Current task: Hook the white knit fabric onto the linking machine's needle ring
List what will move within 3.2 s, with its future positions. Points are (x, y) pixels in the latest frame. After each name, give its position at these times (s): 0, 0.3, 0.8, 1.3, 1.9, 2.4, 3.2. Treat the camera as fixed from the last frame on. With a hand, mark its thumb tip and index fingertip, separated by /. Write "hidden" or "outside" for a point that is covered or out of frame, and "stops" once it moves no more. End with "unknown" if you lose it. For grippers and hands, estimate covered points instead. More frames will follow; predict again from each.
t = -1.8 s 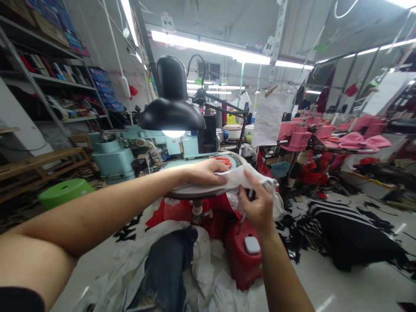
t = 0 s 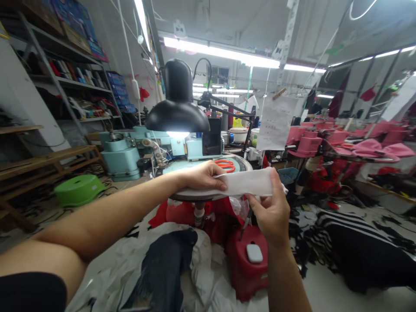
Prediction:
white knit fabric strip: (239, 183) (236, 181) (245, 185) (243, 182) (243, 175) (247, 177) (252, 176)
left hand: (228, 191)/(225, 191) (228, 189)/(227, 188) (234, 192)/(228, 191) (234, 187)/(230, 188) (240, 188)/(233, 187) (241, 186)/(234, 187) (248, 184)/(235, 184)
right hand: (248, 194)/(273, 170) (241, 192)/(251, 170) (255, 197)/(280, 171) (253, 191)/(274, 170) (250, 185)/(266, 160) (256, 187)/(278, 165) (261, 186)/(279, 159)

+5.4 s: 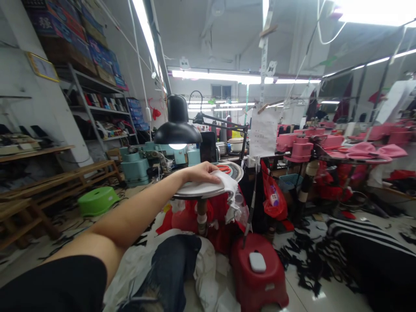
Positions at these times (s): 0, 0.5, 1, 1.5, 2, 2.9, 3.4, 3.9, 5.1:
white knit fabric strip: (222, 182) (224, 181) (222, 182) (221, 179) (223, 181) (227, 183) (228, 183) (225, 180) (232, 182)
left hand: (221, 184)/(220, 182) (222, 179)/(219, 181) (222, 183)/(221, 183) (218, 187)/(217, 186) (217, 188)/(216, 189) (222, 189)/(219, 190) (221, 189)/(220, 190) (222, 186)/(219, 187) (228, 187)/(224, 188)

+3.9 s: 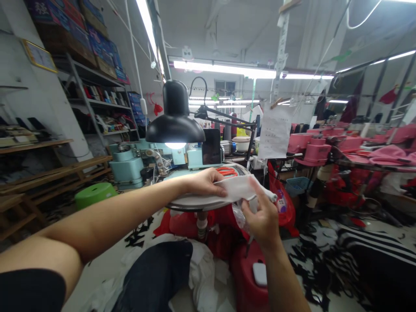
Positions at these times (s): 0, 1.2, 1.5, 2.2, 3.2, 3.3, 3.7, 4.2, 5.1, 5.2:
white knit fabric strip: (233, 188) (241, 191) (240, 189) (239, 182) stops
left hand: (229, 197)/(225, 197) (237, 199)/(231, 198) (237, 195)/(229, 195) (241, 194)/(233, 192) (240, 195)/(230, 195) (239, 194)/(229, 194) (240, 195)/(230, 194) stops
right hand: (242, 201)/(249, 179) (254, 200)/(277, 174) (251, 197)/(273, 174) (249, 190)/(264, 166) (250, 197)/(272, 177) (249, 196)/(270, 176) (252, 195)/(270, 171) (252, 194)/(271, 174) (248, 195)/(265, 172) (251, 195)/(271, 171)

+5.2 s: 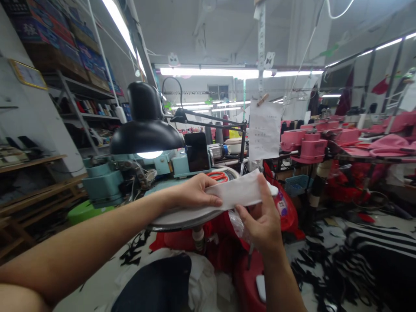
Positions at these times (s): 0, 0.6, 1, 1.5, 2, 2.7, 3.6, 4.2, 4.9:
white knit fabric strip: (228, 195) (228, 194) (231, 198) (227, 195) (227, 196) (231, 196) (232, 193) (224, 194) (218, 200)
left hand: (225, 208)/(218, 207) (227, 208)/(222, 204) (229, 210)/(224, 207) (228, 208)/(218, 207) (227, 208)/(216, 206) (232, 202)/(218, 203) (235, 203)/(226, 202) (235, 197)/(230, 196) (237, 199)/(232, 198)
right hand: (239, 208)/(261, 178) (236, 207)/(254, 174) (244, 207)/(271, 180) (239, 208)/(262, 179) (239, 207)/(264, 179) (247, 204)/(270, 175) (251, 200)/(267, 171) (242, 196)/(244, 176) (237, 198)/(235, 176)

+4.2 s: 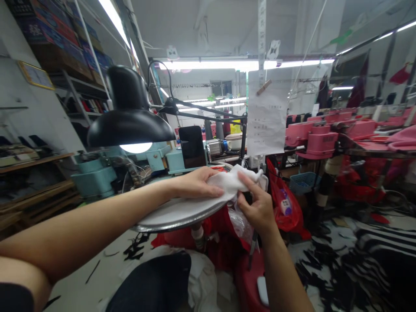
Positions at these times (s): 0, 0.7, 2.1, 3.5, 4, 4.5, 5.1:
white knit fabric strip: (218, 192) (208, 199) (213, 198) (210, 199) (212, 200) (209, 200) (208, 200)
left hand: (228, 196)/(223, 195) (230, 198)/(226, 196) (234, 193)/(224, 194) (235, 194)/(224, 194) (235, 193)/(223, 194) (237, 188)/(228, 190) (236, 186)/(229, 187)
right hand: (238, 195)/(241, 172) (232, 196)/(230, 172) (245, 190)/(266, 160) (247, 189)/(271, 164) (249, 190)/(273, 165) (243, 185)/(257, 160) (245, 182)/(260, 161)

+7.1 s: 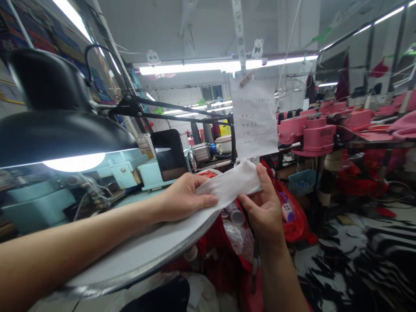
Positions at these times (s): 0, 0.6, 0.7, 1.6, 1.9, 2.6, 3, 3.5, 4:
white knit fabric strip: (185, 224) (186, 225) (186, 224) (183, 228) (128, 254) stops
left hand: (222, 201)/(215, 203) (225, 202)/(212, 206) (225, 200)/(213, 206) (225, 185)/(219, 181) (142, 273)/(195, 196) outside outside outside outside
right hand: (240, 195)/(259, 165) (242, 196)/(264, 161) (238, 195)/(259, 163) (243, 217)/(259, 206) outside/(294, 301) outside unknown

